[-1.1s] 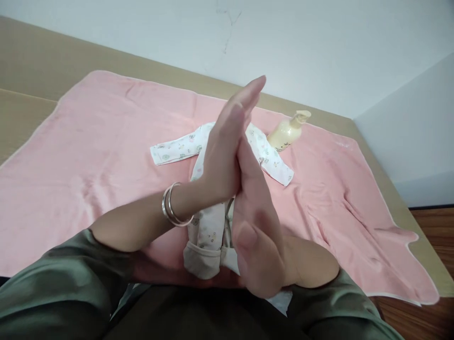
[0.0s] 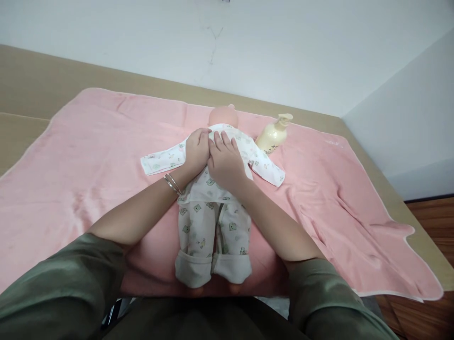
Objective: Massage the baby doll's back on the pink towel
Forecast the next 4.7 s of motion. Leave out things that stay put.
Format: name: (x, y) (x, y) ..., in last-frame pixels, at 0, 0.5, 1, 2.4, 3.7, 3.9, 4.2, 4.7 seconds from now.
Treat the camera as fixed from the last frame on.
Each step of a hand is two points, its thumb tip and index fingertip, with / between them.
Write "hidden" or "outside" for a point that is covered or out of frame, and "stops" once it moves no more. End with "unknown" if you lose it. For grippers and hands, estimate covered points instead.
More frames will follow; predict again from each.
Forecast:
left hand: (204, 131)/(213, 134) (207, 135)/(213, 135) (207, 139)/(214, 135) (212, 134)/(216, 135) (216, 138)/(217, 130) (219, 143)/(218, 136) (214, 137)/(218, 138) (221, 152)/(222, 142)
right hand: (213, 153)/(210, 136) (213, 152)/(212, 136) (212, 156)/(211, 138) (216, 152)/(217, 134) (222, 140)/(227, 128) (224, 140)/(228, 128) (217, 154)/(221, 136) (228, 138)/(235, 128)

